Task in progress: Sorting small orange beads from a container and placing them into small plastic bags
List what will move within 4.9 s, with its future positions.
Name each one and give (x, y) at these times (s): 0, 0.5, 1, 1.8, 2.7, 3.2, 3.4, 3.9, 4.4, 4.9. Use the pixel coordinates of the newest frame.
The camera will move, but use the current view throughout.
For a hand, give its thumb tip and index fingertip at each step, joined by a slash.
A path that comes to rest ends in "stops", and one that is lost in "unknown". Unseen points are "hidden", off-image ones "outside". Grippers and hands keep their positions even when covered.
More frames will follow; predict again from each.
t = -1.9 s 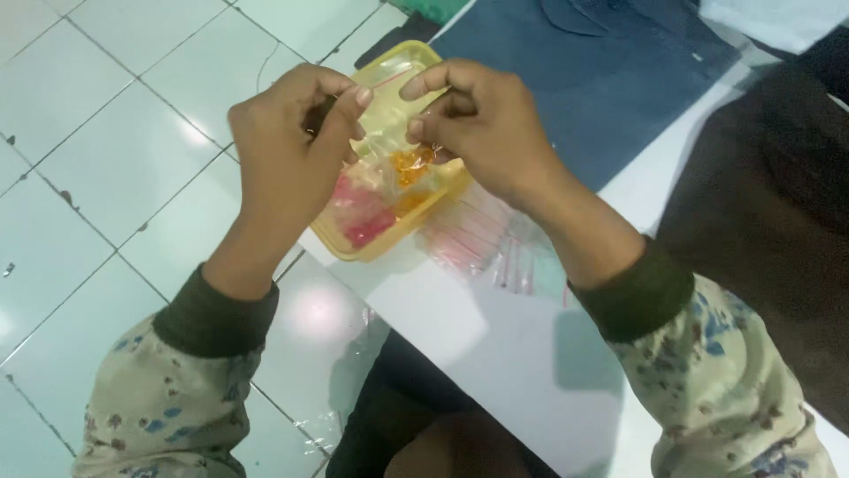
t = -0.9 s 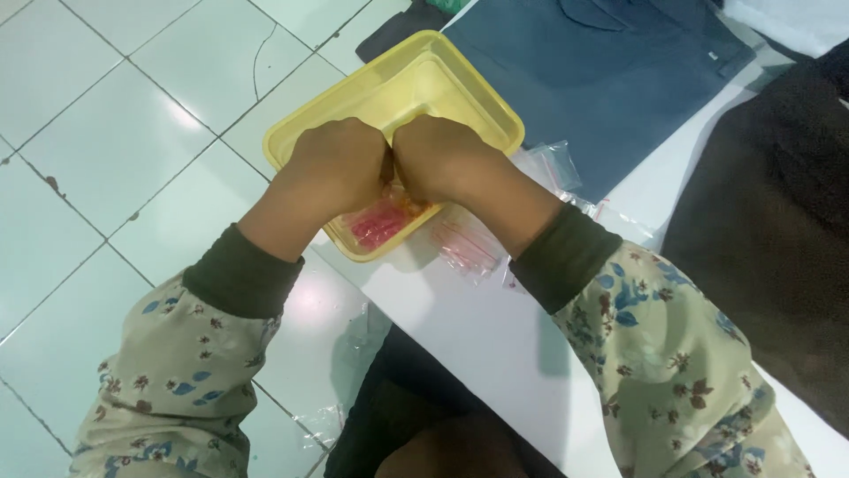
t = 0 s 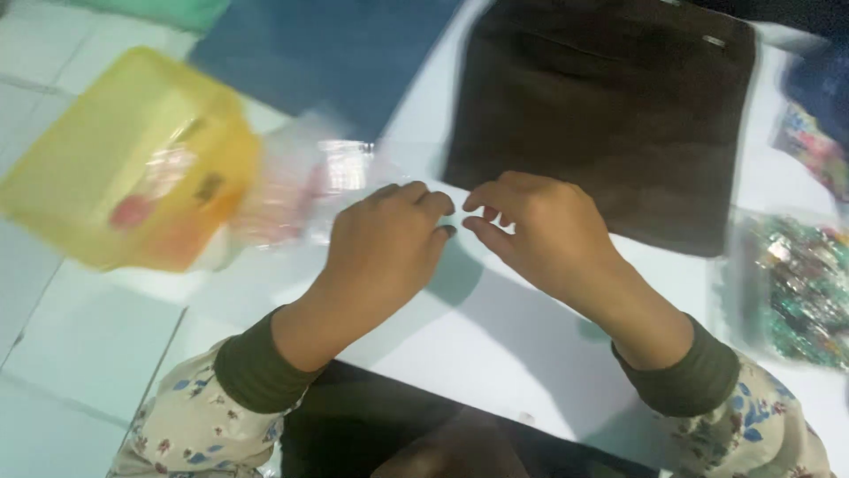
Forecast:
small orange bead: hidden hidden hidden hidden hidden hidden (563, 234) (537, 224) stops
small orange bead: hidden hidden hidden hidden hidden (633, 248) (572, 237) (551, 227) stops
left hand: (443, 230)/(443, 216) (756, 270)/(778, 258) (783, 313)/(801, 316) (781, 300)/(773, 317) (811, 306)/(800, 298) (623, 246)/(617, 240) (565, 236)/(559, 231) (542, 228)/(531, 221) (714, 300)/(726, 290) (763, 299)/(770, 307)
right hand: (472, 221)/(469, 210) outside outside/(831, 320) (848, 342)/(821, 327) outside (645, 257)/(646, 245) (580, 244)/(581, 237) (557, 229)/(556, 221) (752, 253)/(744, 239) outside/(834, 334)

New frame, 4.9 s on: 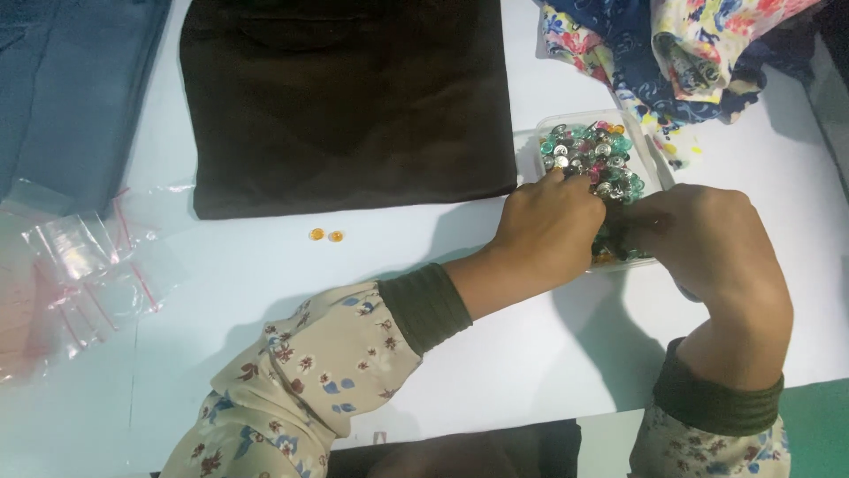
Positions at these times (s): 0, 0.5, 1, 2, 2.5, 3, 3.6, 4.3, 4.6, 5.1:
small orange bead: hidden hidden hidden hidden hidden hidden hidden (644, 202) (544, 179) (339, 240)
left hand: (564, 230)/(574, 235) (560, 223)/(569, 236) (574, 230)/(573, 225) (578, 233)/(577, 232) (597, 246)/(593, 261) (591, 251)/(587, 263) (592, 250)/(592, 259) (618, 228)/(601, 230) (524, 213)/(502, 205) (299, 256)/(289, 256)
right hand: (646, 231)/(626, 244) (634, 226)/(619, 226) (628, 226)/(620, 216) (612, 255)/(604, 236) (625, 252)/(611, 237) (636, 251)/(620, 250) (624, 255)/(616, 249) (641, 218)/(636, 207) (531, 192)/(530, 175) (332, 254)/(333, 238)

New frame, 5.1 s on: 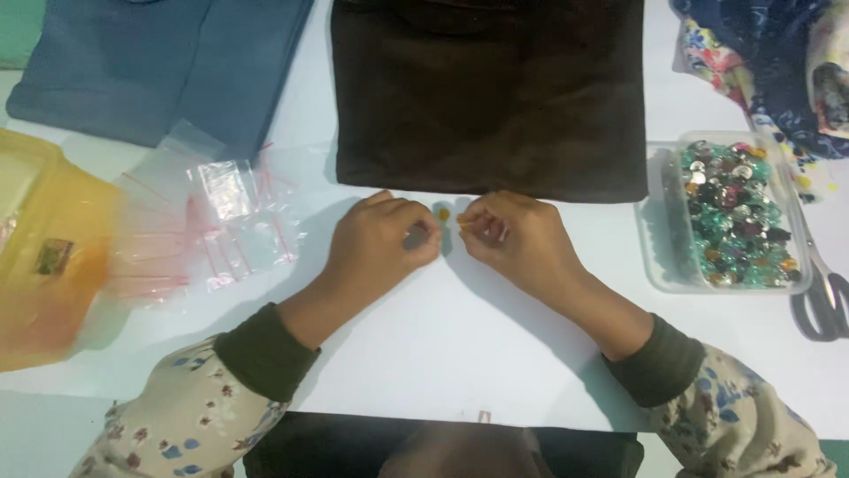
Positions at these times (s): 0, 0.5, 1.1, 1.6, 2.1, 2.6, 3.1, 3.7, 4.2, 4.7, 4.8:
small orange bead: hidden hidden hidden hidden hidden hidden hidden (539, 232) (445, 238) (452, 232) (452, 232)
small orange bead: hidden hidden hidden hidden hidden hidden hidden (606, 234) (459, 234) stops
left hand: (433, 233)/(428, 231) (442, 221)/(441, 221) (576, 257)/(588, 244) (709, 265)/(710, 253) (701, 259)/(697, 248) (694, 246)/(691, 255) (713, 237)/(703, 237) (531, 234)/(528, 233) (439, 245)/(435, 241) (437, 243)/(437, 236) (447, 250)/(454, 240)
right hand: (463, 236)/(467, 221) (466, 232)/(466, 215) (585, 216)/(583, 191) (811, 264)/(792, 255) (778, 268)/(773, 278) (766, 271)/(756, 263) (780, 263)/(782, 252) (602, 238)/(619, 240) (471, 241)/(473, 233) (482, 244)/(481, 236) (487, 243)/(488, 236)

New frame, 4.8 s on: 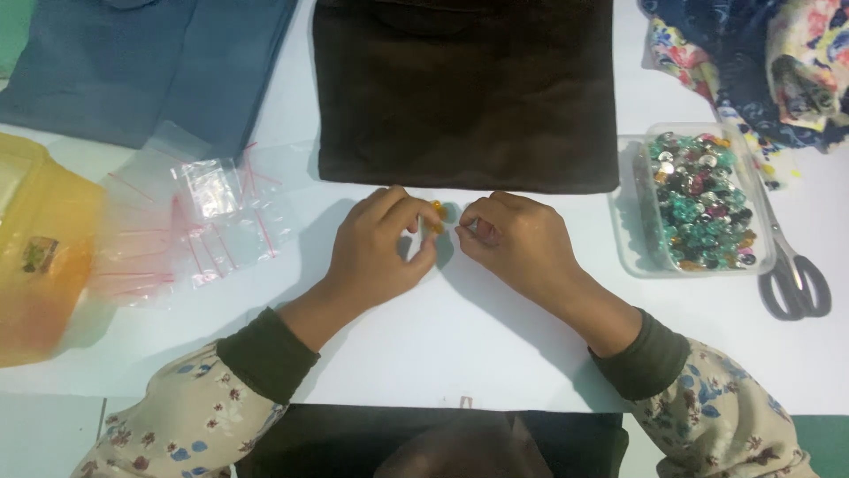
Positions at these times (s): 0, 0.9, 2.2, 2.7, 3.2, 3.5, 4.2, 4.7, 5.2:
small orange bead: hidden hidden hidden (740, 228) (723, 235) (718, 232) (732, 221) (546, 243) (451, 233)
small orange bead: hidden hidden hidden hidden hidden hidden hidden (512, 219) (425, 240)
left hand: (428, 237)/(433, 227) (669, 235)/(674, 240) (667, 239)/(662, 243) (685, 242)/(678, 242) (694, 249)/(675, 252) (703, 253)/(678, 247) (699, 235)/(698, 232) (502, 219)/(504, 213) (420, 247)/(417, 237)
right hand: (467, 230)/(468, 224) (776, 255)/(756, 236) (730, 250)/(729, 233) (740, 236)/(742, 228) (722, 247)/(722, 242) (718, 248)/(716, 239) (736, 232)/(734, 230) (550, 252)/(551, 242) (453, 241)/(456, 231)

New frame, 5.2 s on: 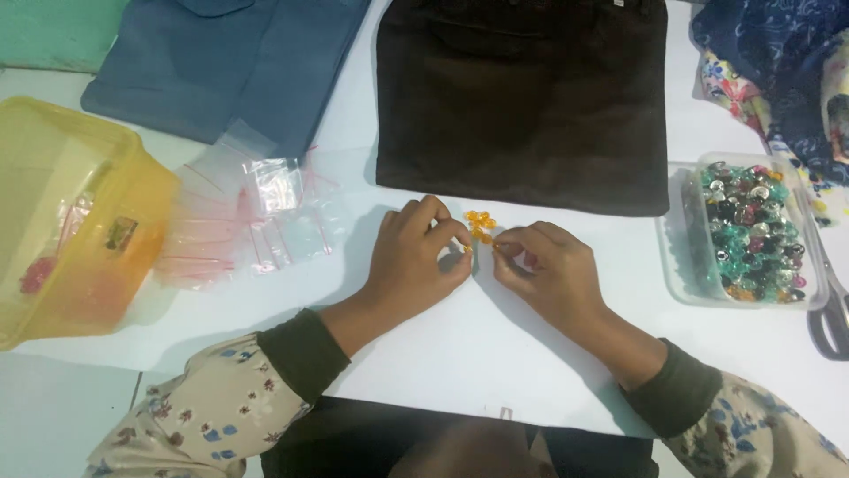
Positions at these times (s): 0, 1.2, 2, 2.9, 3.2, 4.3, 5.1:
empty clear zip bag: (302, 234) (302, 234) (302, 234) (294, 245) (295, 245) (461, 202) (458, 214)
left hand: (462, 255)/(462, 245) (465, 255)/(466, 245) (391, 258)/(393, 243) (273, 265)/(269, 261) (265, 258)/(254, 257) (464, 190)/(457, 180) (449, 188)/(450, 183)
right hand: (496, 252)/(499, 243) (497, 257)/(498, 250) (403, 332)/(411, 325) (295, 266)/(296, 248) (302, 244)/(302, 242) (455, 198)/(456, 142) (464, 193)/(463, 186)

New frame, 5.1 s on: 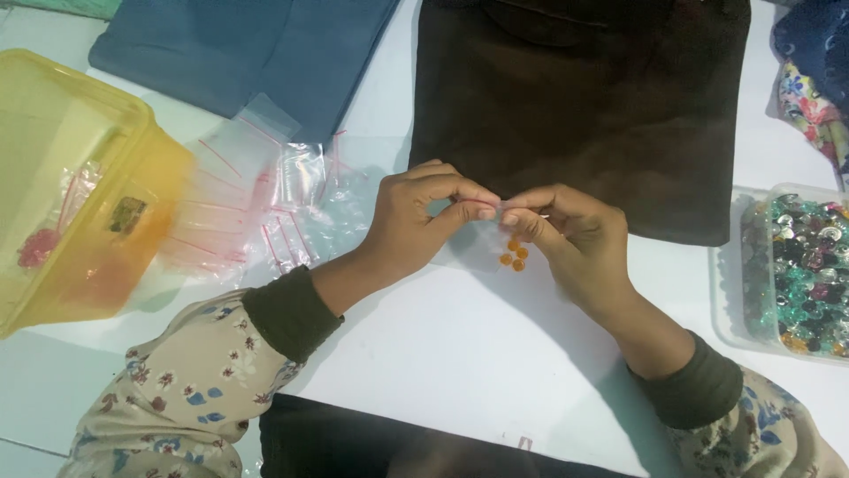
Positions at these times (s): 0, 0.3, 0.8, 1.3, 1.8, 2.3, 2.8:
empty clear zip bag: (491, 227) (484, 228) (487, 224) (484, 226) (474, 208) (468, 209) (467, 203)
left hand: (492, 206)/(493, 201) (497, 218)/(476, 208) (502, 260)/(507, 191) (494, 272)/(500, 183) (481, 250)/(481, 165) (476, 255)/(478, 170) (477, 247)/(473, 165)
right hand: (506, 211)/(505, 202) (502, 212)/(506, 188) (505, 221)/(507, 219) (489, 240)/(485, 231) (530, 215)/(531, 200) (503, 272)/(490, 257) (494, 266)/(482, 259)

